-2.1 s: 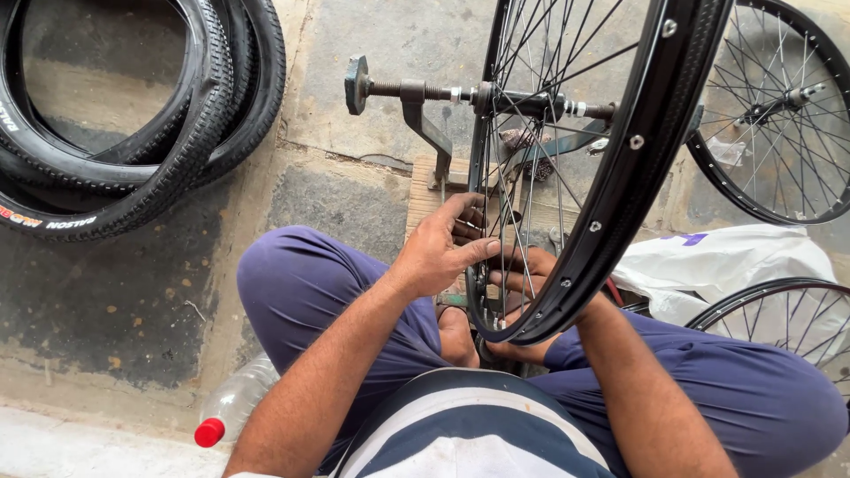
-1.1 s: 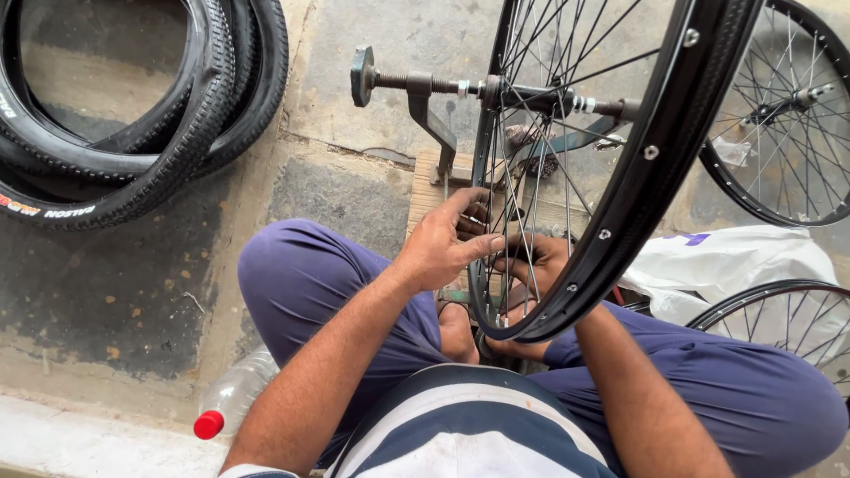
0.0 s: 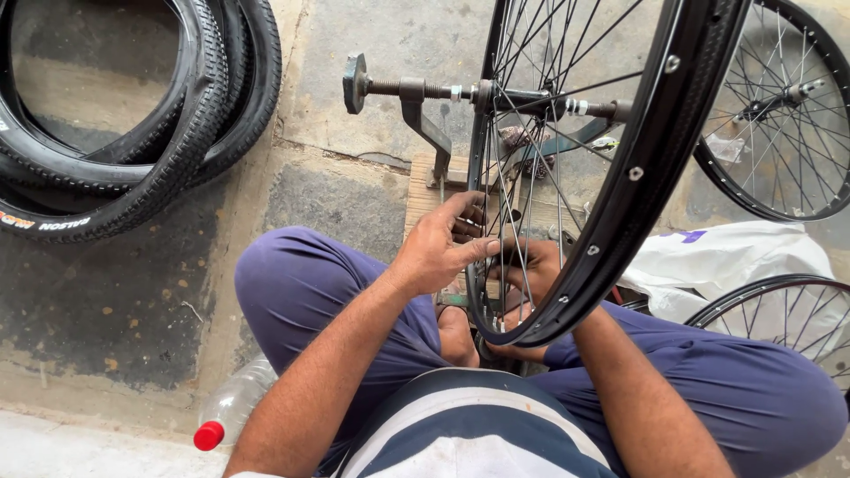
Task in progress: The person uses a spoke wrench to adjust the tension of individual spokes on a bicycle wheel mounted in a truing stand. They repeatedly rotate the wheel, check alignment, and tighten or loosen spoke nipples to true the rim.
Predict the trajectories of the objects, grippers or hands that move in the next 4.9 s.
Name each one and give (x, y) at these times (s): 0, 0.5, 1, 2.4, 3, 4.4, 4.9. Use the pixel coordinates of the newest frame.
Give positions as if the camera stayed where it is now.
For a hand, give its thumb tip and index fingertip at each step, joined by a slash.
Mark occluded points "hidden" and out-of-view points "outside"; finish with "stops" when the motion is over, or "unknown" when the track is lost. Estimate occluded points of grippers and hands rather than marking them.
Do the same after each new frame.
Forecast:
black spoked bicycle wheel: (558, 104) (557, 103) (552, 107) (558, 93) (565, 89) stops
small metal spoke wrench: (489, 266) (520, 234) (522, 234) (506, 258) hidden (519, 267) (510, 278)
left hand: (502, 243)/(483, 195) (532, 353)/(523, 313) (471, 336)/(474, 310) (502, 240)/(502, 229) (508, 279)/(519, 244) (515, 247)/(495, 193) (516, 246)/(496, 193)
right hand: (492, 267)/(487, 250) (524, 236)/(524, 219) (529, 237)/(525, 220) (502, 255)/(500, 247) (529, 283)/(520, 262) (526, 271)/(519, 257) (506, 284)/(505, 263)

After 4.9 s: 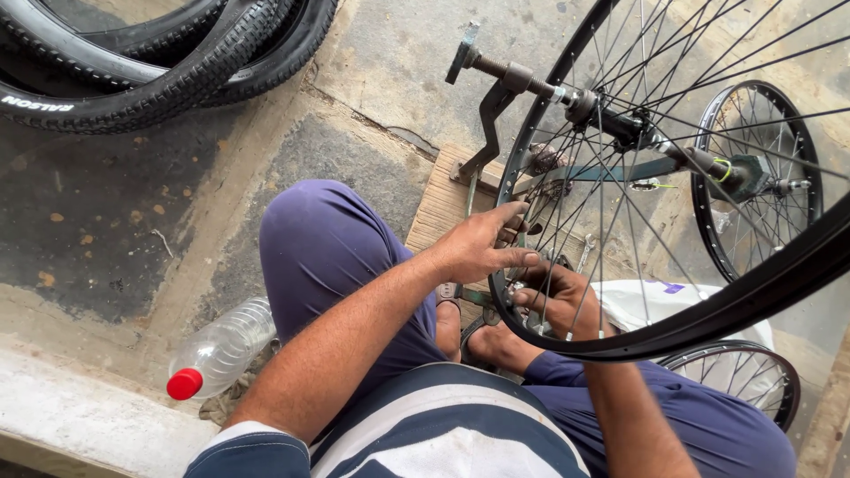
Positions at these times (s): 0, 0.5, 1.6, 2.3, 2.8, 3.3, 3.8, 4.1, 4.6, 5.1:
black spoked bicycle wheel: (624, 126) (625, 127) (626, 127) (623, 127) (624, 130) (619, 139) (648, 134) (657, 133) (624, 139) (643, 137)
small metal spoke wrench: (515, 289) (539, 275) hidden hidden hidden (523, 266) (523, 261) stops
left hand: (538, 260)/(522, 204) (538, 261)/(520, 204) (544, 268)/(526, 213) (544, 266)/(526, 213) (542, 268)/(523, 214) (517, 263)/(508, 207) (546, 259)/(531, 250) (560, 370)/(562, 332) (480, 337)/(490, 310) (507, 355)/(513, 331)
right hand: (511, 294)/(512, 274) (543, 288)/(542, 270) (502, 278)/(509, 275) (518, 279)/(512, 270) (505, 285)/(512, 279) (528, 272)/(524, 253) (528, 269)/(527, 249) stops

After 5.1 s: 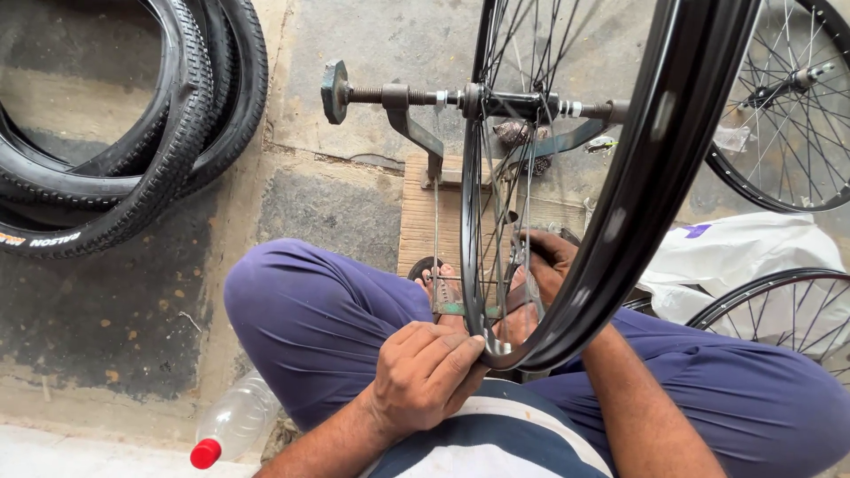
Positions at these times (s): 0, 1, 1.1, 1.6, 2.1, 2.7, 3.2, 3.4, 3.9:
small metal spoke wrench: (518, 246) (486, 267) (484, 266) (481, 261) (491, 251) (528, 244) (533, 243) (533, 237) (526, 234)
left hand: (486, 362)/(480, 338) (490, 355)/(485, 334) (490, 356)/(485, 335) (481, 360)/(479, 335) (509, 375)/(488, 336) (464, 340)/(464, 314) (467, 303)/(466, 268) (512, 121)/(499, 33) (424, 247)/(431, 236)
right hand: (526, 250)/(517, 235) (494, 269)/(488, 249) (494, 277)/(481, 253) (463, 263)/(487, 262) (490, 260)/(501, 249) (530, 249)/(535, 233) (536, 247)/(537, 230) (531, 243)/(535, 228) (529, 235)/(535, 221)

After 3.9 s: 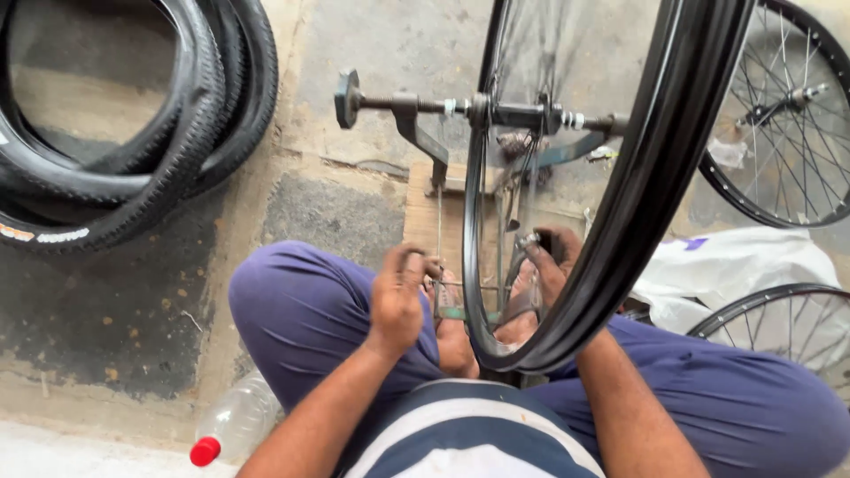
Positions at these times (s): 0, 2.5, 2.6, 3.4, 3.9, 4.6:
black spoked bicycle wheel: (547, 117) (493, 93) (502, 101) (501, 112) (501, 112) (545, 97)
truing stand clamp screw knob: (676, 125) (676, 125) (676, 125) (676, 125) (676, 125) (653, 129)
left hand: (427, 253)/(435, 243) (413, 70)/(405, 40) outside (386, 289)/(400, 280) (527, 376)/(463, 285) (540, 287)/(527, 247)
right hand: (530, 244)/(536, 230) (452, 287)/(477, 215) (446, 290)/(474, 223) (441, 297)/(467, 244) (455, 298)/(466, 241) (626, 95)/(655, 81)

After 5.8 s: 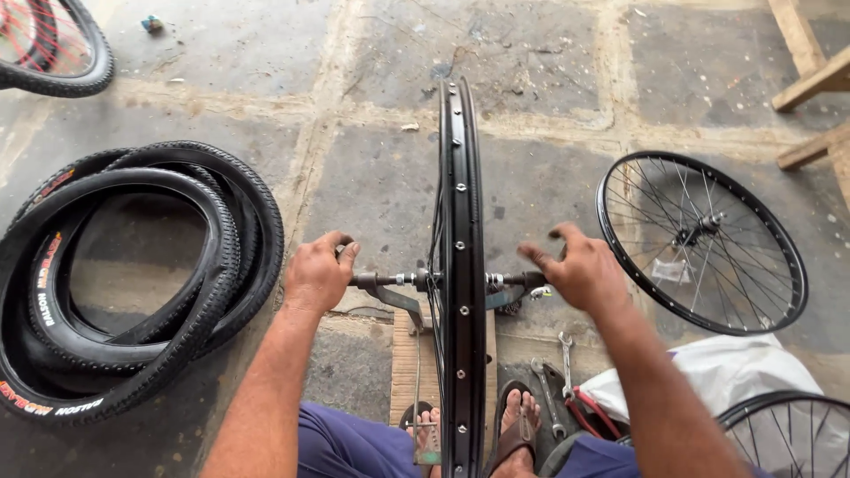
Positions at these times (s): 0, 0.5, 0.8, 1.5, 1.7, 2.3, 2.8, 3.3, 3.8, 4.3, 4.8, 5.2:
truing stand clamp screw knob: (563, 276) (572, 276) (563, 272) (563, 271) (568, 275) (562, 271) (565, 268) (564, 269) (582, 266) (574, 263) stops
left hand: (357, 243)/(349, 242) (359, 246)/(351, 243) (371, 247)/(351, 242) (365, 244)/(348, 246) (364, 243)/(347, 246) (365, 241)/(349, 244) (368, 239)/(354, 242) (375, 239)/(357, 236) (393, 227)/(369, 213) (448, 166)/(453, 167) (445, 175)/(460, 177) (448, 187)/(460, 172)
right hand: (526, 255)/(555, 243) (535, 254)/(558, 233) (526, 256)/(550, 254) (522, 248)/(546, 260) (522, 253)/(549, 233) (530, 244)/(543, 242) (528, 242)/(543, 240) (520, 252)/(544, 231) (564, 266)/(555, 244) (581, 233)/(561, 243) (585, 237)/(570, 224) (574, 235)/(558, 263)

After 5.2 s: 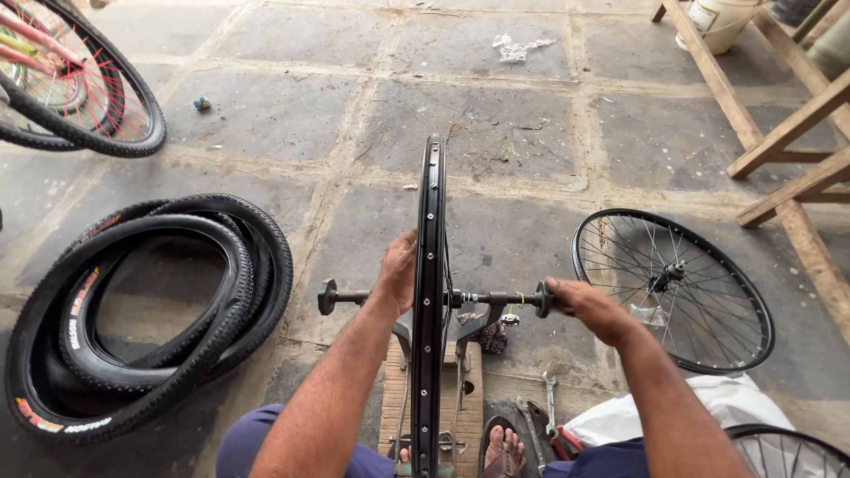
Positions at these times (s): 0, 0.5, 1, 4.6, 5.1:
black spoked bicycle wheel: (429, 299) (433, 287) (449, 270) (688, 340) (688, 340)
black spoked bicycle wheel: (784, 457) (784, 457) (784, 457) hidden (714, 349)
truing stand clamp screw knob: (327, 296) (327, 296) hidden (310, 302) (293, 307)
left hand: (431, 226)/(446, 219) (428, 229)/(436, 213) (342, 153)/(403, 156) (301, 246)/(323, 251) (283, 239)/(322, 236)
right hand: (547, 277)/(537, 304) (544, 289)/(538, 283) (455, 443)/(473, 340) unknown

